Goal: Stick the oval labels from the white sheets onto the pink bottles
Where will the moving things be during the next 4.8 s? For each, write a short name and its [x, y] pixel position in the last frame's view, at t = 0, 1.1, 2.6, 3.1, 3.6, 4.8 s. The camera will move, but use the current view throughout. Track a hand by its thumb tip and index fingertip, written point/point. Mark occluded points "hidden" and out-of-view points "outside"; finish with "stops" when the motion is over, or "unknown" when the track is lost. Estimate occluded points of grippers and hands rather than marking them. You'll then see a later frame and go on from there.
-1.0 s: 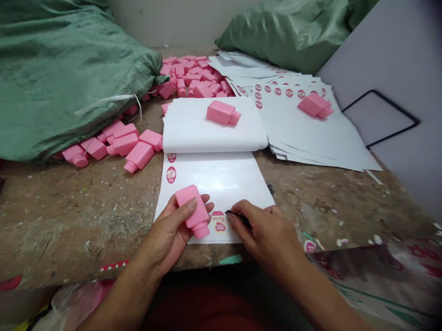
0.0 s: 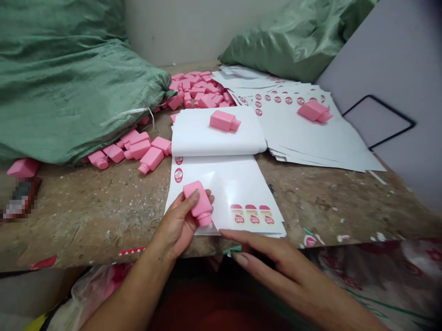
pink plastic bottle: [198, 202] [215, 227] hidden hidden hidden hidden
pink plastic bottle: [151, 160] [151, 160] [151, 160] [178, 177] [213, 200] [210, 198]
black craft knife: [257, 255] [245, 222] hidden [265, 214] [258, 213] [290, 236]
pink and cream label: [238, 214] [238, 214] [238, 214] [238, 214] [238, 214] [256, 232]
left hand: [199, 191]/[201, 186] [196, 198]/[214, 196] [111, 229]/[101, 201] unknown
right hand: [237, 250]/[218, 232] [226, 216]/[226, 205] unknown

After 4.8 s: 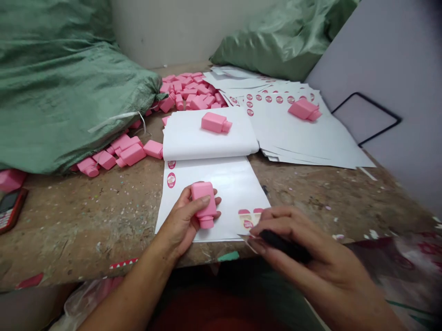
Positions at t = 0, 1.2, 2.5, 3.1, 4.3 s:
pink plastic bottle: [204, 203] [210, 228] hidden hidden hidden
pink plastic bottle: [132, 154] [132, 154] [132, 154] hidden [223, 195]
black craft knife: [282, 245] [240, 221] hidden [278, 221] [269, 249]
pink and cream label: [247, 241] [216, 227] hidden hidden hidden
left hand: [212, 197]/[206, 187] [221, 221]/[212, 198] [100, 214]/[106, 201] unknown
right hand: [256, 244]/[252, 247] [225, 215]/[222, 204] unknown

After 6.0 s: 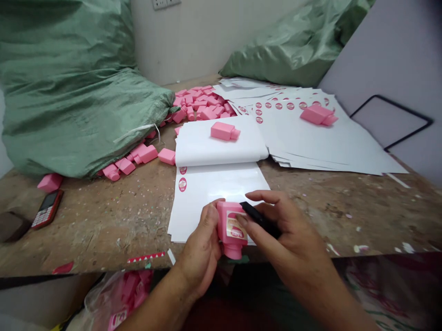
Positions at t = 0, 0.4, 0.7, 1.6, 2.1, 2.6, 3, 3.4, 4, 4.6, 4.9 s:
pink plastic bottle: [167, 156] [167, 156] [167, 156] [174, 158] [164, 174] [252, 203] [254, 203] [256, 205] [250, 201] stops
black craft knife: [261, 220] [255, 221] [258, 218] [289, 222] [304, 223] [297, 222] stops
left hand: [212, 201]/[229, 201] [235, 218]/[226, 203] [247, 237]/[229, 210] [171, 158]/[176, 153] [177, 168]/[170, 158] [263, 189]/[263, 184] [265, 189]/[264, 185] [267, 192]/[265, 188] [256, 189]/[257, 186] stops
right hand: [246, 216]/[245, 200] [247, 212]/[242, 202] [238, 215]/[239, 207] unknown

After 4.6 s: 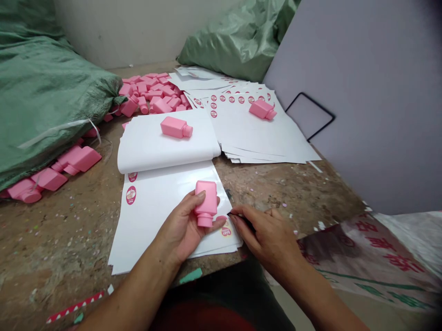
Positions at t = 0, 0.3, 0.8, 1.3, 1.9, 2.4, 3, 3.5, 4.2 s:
pink plastic bottle: [206, 202] [205, 202] [205, 202] [205, 202] [204, 201] [205, 211] [188, 203] [170, 265] [151, 271]
black craft knife: [244, 221] [244, 221] [247, 223] [245, 220] [235, 220] [244, 229] [275, 251] [219, 243] [194, 239]
pink and cream label: [224, 227] [224, 227] [224, 227] [224, 227] [224, 227] [225, 228] [231, 249] [193, 261] [174, 251]
left hand: [206, 193]/[207, 190] [205, 193]/[207, 189] [204, 193]/[206, 189] [205, 193]/[206, 190] [205, 193]/[207, 189] [208, 200]/[210, 192] [188, 191]/[194, 185] [170, 220]/[178, 210] [150, 221]/[169, 215]
right hand: [236, 214]/[231, 218] [236, 214]/[231, 218] [239, 218]/[232, 219] [237, 213]/[233, 217] [238, 218]/[230, 216] [230, 230]/[220, 212] [244, 239]/[245, 248] [194, 243]/[198, 223] [179, 239]/[179, 221]

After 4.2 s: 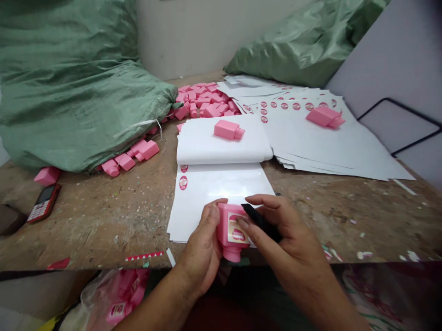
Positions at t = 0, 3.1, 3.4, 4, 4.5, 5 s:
pink plastic bottle: [110, 167] [100, 163] [115, 183] [155, 214] [138, 243] [141, 249]
black craft knife: [261, 222] [249, 232] [236, 200] [216, 242] [218, 241] [202, 246]
left hand: [214, 201]/[227, 201] [109, 158]/[103, 154] [103, 175]/[116, 169] [162, 208]/[163, 196] [151, 231]/[153, 216] [148, 237]/[157, 227]
right hand: [244, 219]/[244, 204] [240, 231]/[237, 225] [221, 198]/[221, 194] [215, 231]/[208, 230] [211, 237]/[207, 230] [197, 240]/[189, 232]

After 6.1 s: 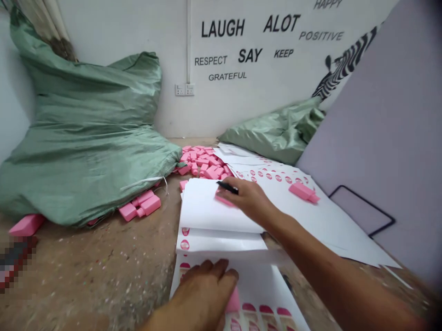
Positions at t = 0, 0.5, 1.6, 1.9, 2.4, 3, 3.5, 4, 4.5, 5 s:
pink plastic bottle: [232, 299] [221, 236] [155, 309] [161, 325] [202, 286] [202, 289] [201, 287] [201, 288] [201, 286] [225, 330]
pink plastic bottle: [227, 194] [273, 154] [232, 192] stops
black craft knife: [229, 188] [290, 154] [307, 294] [305, 309] [244, 311] [246, 314] [244, 313] [243, 318] outside [259, 322]
white label sheet: [224, 245] [222, 199] [222, 205] stops
pink and cream label: hidden hidden [221, 316] [221, 316] [221, 316] [221, 316] [221, 316] [221, 316] outside outside
left hand: [214, 320]/[236, 278] [213, 244]/[228, 227] [171, 300]/[164, 281] [178, 310]/[167, 284] [204, 267]/[202, 260] [205, 275]/[202, 264] [203, 272]/[200, 262] [203, 272]/[201, 262] [205, 274]/[199, 261] [202, 278]/[220, 280]
right hand: [218, 197]/[220, 200] [263, 161]/[273, 160] [289, 288]/[288, 283] [277, 303]/[273, 290] [237, 302]/[233, 303] [236, 305]/[238, 310] [238, 304]/[239, 312] [234, 306]/[234, 310] outside [238, 314]/[240, 289]

